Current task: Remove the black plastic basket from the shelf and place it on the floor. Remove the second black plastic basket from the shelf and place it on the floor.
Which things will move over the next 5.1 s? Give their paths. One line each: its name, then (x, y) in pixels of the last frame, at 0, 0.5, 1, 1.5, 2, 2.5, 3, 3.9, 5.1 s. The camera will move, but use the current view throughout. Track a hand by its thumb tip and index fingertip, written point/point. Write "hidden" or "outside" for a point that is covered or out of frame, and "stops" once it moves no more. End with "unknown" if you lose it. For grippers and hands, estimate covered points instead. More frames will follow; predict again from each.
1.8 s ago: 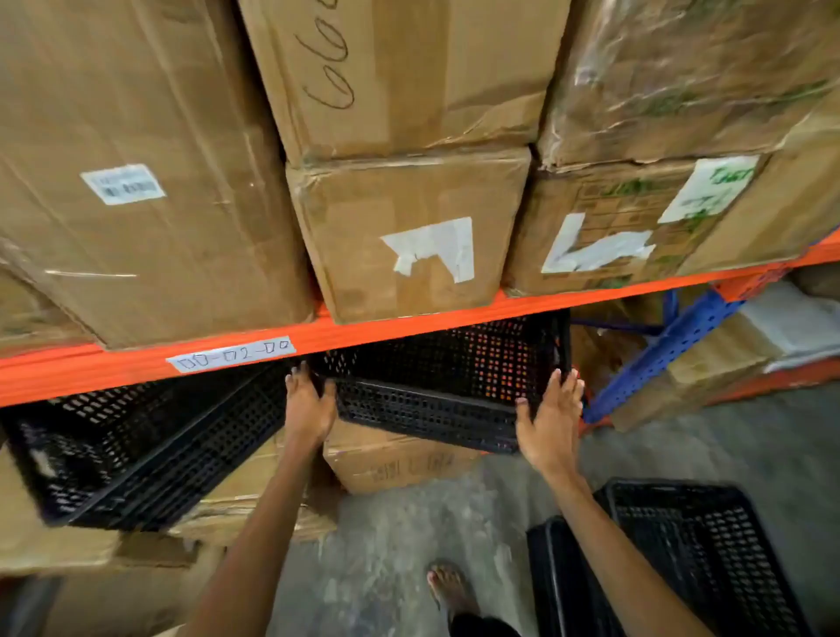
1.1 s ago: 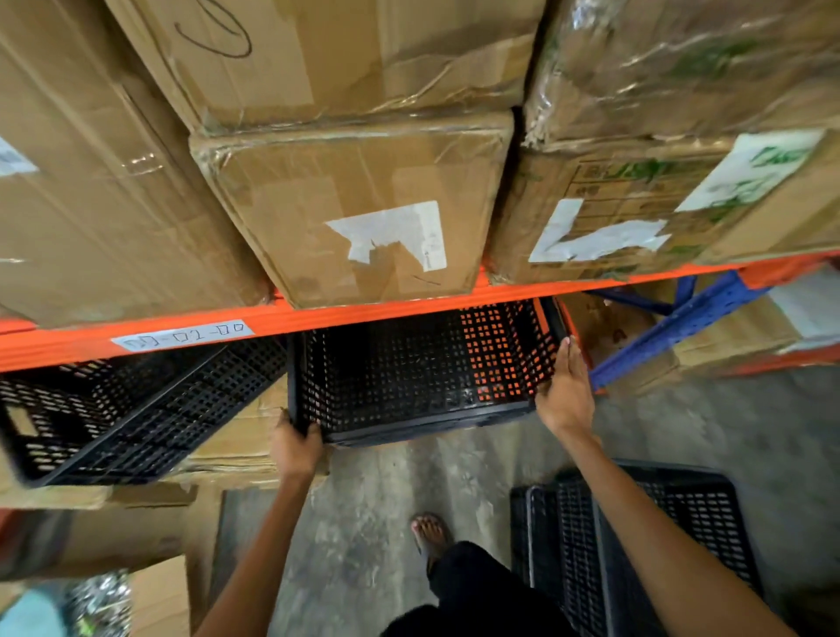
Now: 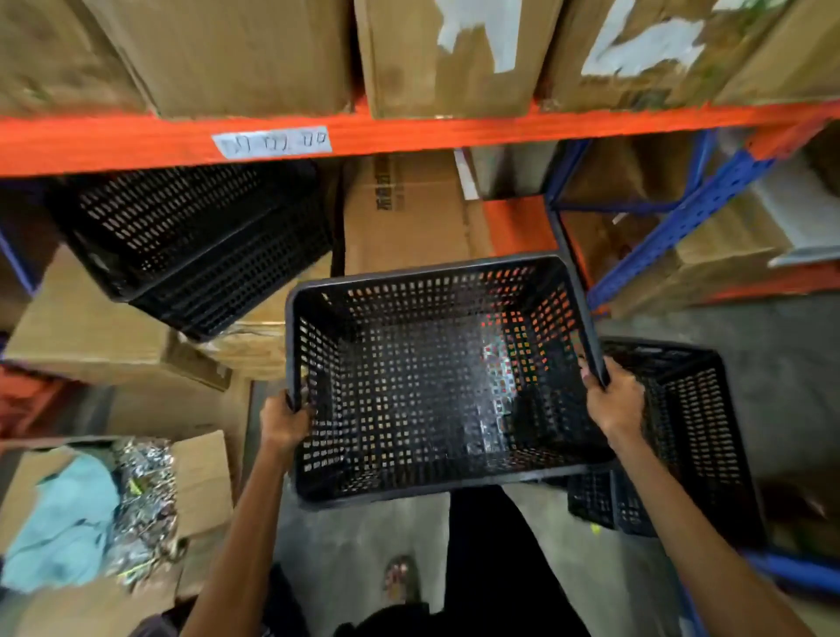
black perforated plastic basket: (444, 378) (413, 552) (411, 492) (411, 464) stops
black perforated plastic basket: (194, 240) (194, 240) (194, 240) (194, 240) (194, 240) (194, 240) (194, 240) (160, 244) (181, 260)
left hand: (309, 410)/(306, 399) (299, 589)/(298, 583) (332, 520)/(325, 509) (336, 479)/(327, 489) (365, 525)/(347, 514) (374, 610)/(355, 596) (190, 463)/(178, 452) (141, 322)/(140, 304) (72, 271)/(58, 281)
right hand: (585, 370)/(589, 369) (524, 530)/(526, 530) (490, 480)/(495, 483) (482, 464)/(491, 460) (492, 505)/(503, 484) (439, 582)/(440, 540) (348, 402)/(353, 370) (268, 243)/(264, 233) (296, 233)/(319, 224)

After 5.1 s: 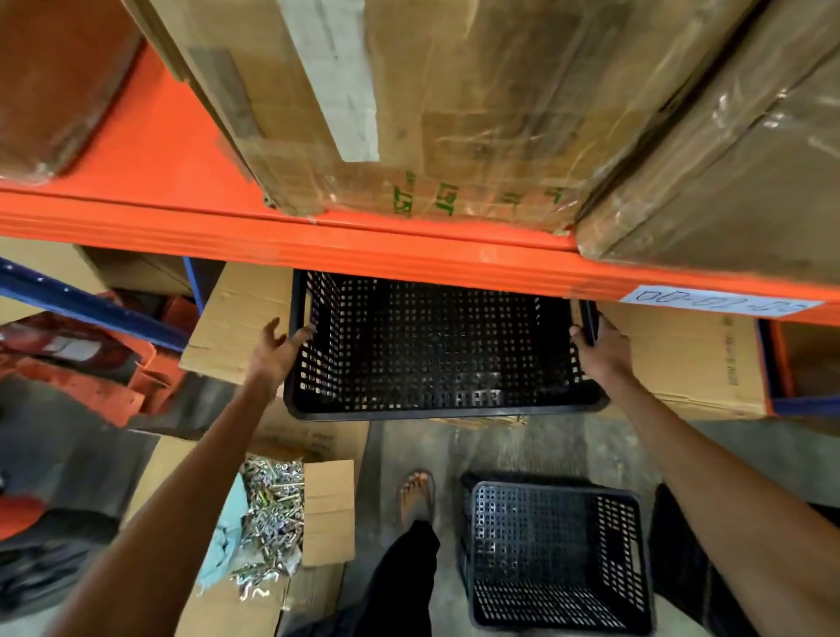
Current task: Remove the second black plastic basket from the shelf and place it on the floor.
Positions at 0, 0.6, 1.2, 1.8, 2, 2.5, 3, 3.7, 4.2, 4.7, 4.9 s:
black perforated plastic basket: (442, 344) (480, 483) outside (616, 635) (609, 603) (607, 597) (606, 593) (603, 594) (600, 607) (600, 616) (600, 621)
left hand: (315, 330)/(286, 326) (313, 506)/(299, 495) outside (505, 635)/outside (509, 611)/(494, 613) (511, 606)/(496, 611) (507, 604)/(492, 603) (503, 605)/(491, 609) (497, 609)/(484, 627) (498, 608)/(481, 611) (496, 610)/(481, 609)
right hand: (575, 327)/(596, 314) (657, 502)/(651, 488) outside outside/(729, 634) (716, 631)/(716, 610) (715, 629)/(711, 606) (713, 627)/(711, 603) (714, 626)/(709, 602) outside/(707, 622) outside outside

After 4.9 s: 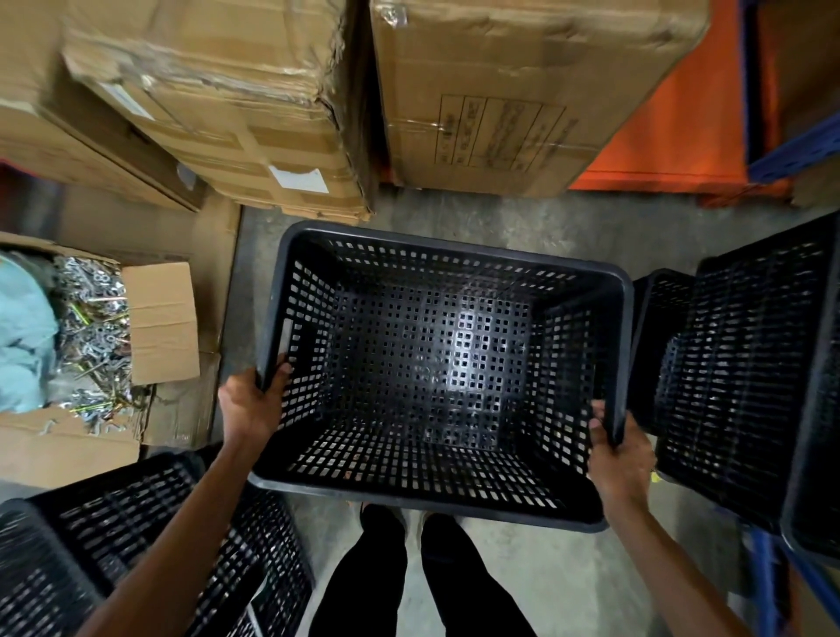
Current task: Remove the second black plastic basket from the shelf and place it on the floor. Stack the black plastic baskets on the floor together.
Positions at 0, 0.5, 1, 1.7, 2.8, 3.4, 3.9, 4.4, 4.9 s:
black perforated plastic basket: (442, 374) (446, 375) (444, 369) (439, 368) (422, 381) (428, 381) (420, 372) stops
left hand: (285, 362)/(275, 369) (289, 360)/(278, 372) (288, 356)/(278, 368) (297, 355)/(267, 317) (270, 382)/(259, 333) (264, 371)/(258, 323) (290, 404)/(263, 339) outside outside
right hand: (597, 418)/(601, 405) (598, 420)/(604, 406) (595, 413)/(607, 402) (592, 406)/(631, 350) (601, 409)/(614, 345) (594, 414)/(609, 354) (593, 434)/(626, 386) outside outside

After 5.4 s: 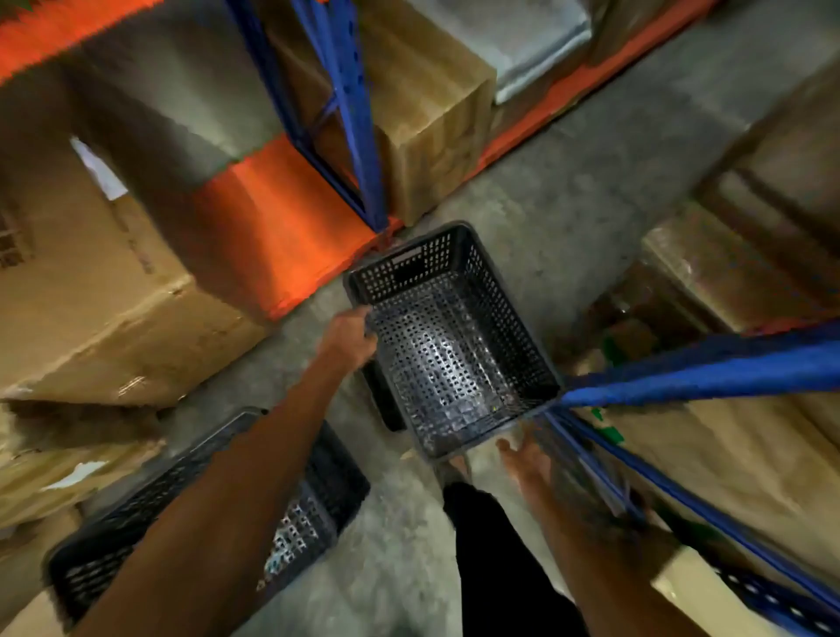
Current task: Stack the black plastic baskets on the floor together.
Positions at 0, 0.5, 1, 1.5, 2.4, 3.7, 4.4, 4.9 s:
black perforated plastic basket: (450, 339) (440, 350) (430, 341) (328, 324) (164, 575) (194, 543) (203, 541) (196, 549)
left hand: (372, 328)/(364, 314) (415, 262)/(413, 235) (334, 263)/(331, 255) outside outside outside outside outside
right hand: (503, 413)/(528, 431) (490, 417)/(491, 420) (538, 400)/(536, 411) (534, 310)/(554, 309) (212, 514)/(229, 484) (208, 482)/(224, 457) (224, 492)/(236, 470) (220, 489)/(235, 460)

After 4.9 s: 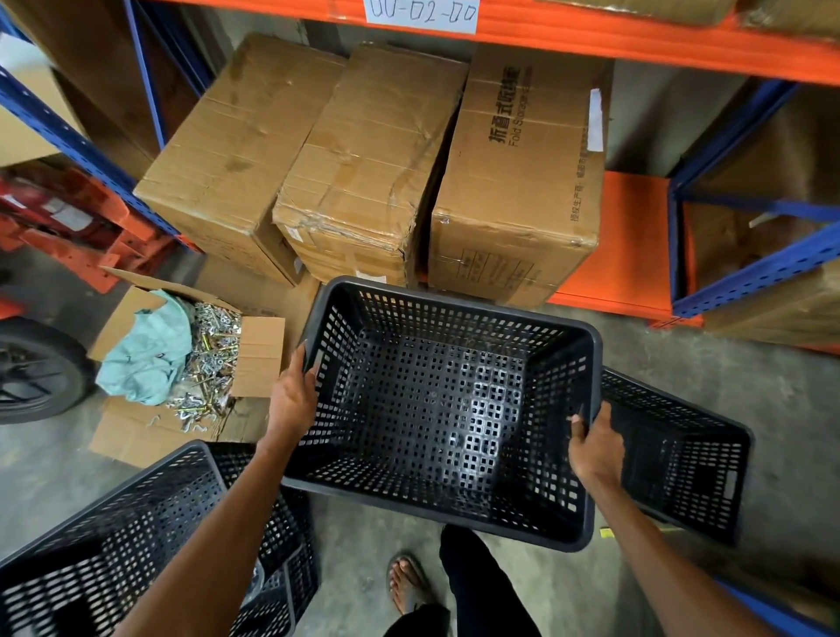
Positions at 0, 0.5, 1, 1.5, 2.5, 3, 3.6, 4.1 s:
black perforated plastic basket: (440, 410) (436, 420) (445, 395) (459, 369) (448, 361) (440, 357) (437, 372) (443, 387)
left hand: (313, 368)/(306, 345) (307, 379)/(297, 361) (313, 376)/(316, 350) (308, 375)/(297, 346) (302, 416)/(294, 391) (336, 398)/(322, 341) (329, 393)/(320, 339) (337, 399)/(327, 340)
right hand: (580, 419)/(596, 411) (578, 430)/(591, 423) (577, 414)/(596, 408) (582, 408)/(600, 402) (574, 451)/(597, 443) (564, 457)/(597, 416) (555, 453)/(594, 411) (543, 453)/(590, 409)

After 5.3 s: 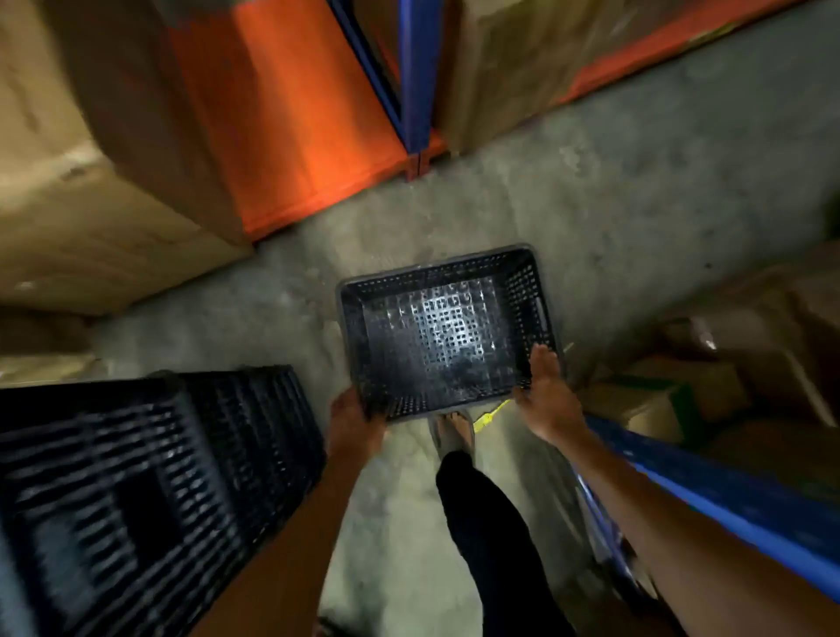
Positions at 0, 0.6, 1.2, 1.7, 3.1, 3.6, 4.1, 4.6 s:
black perforated plastic basket: (446, 335) (445, 327) (471, 267) hidden hidden hidden hidden hidden
left hand: (379, 415)/(357, 394) (363, 361)/(353, 369) (283, 295)/(265, 296) unknown
right hand: (520, 382)/(544, 345) (532, 312)/(540, 326) (647, 251)/(657, 259) unknown

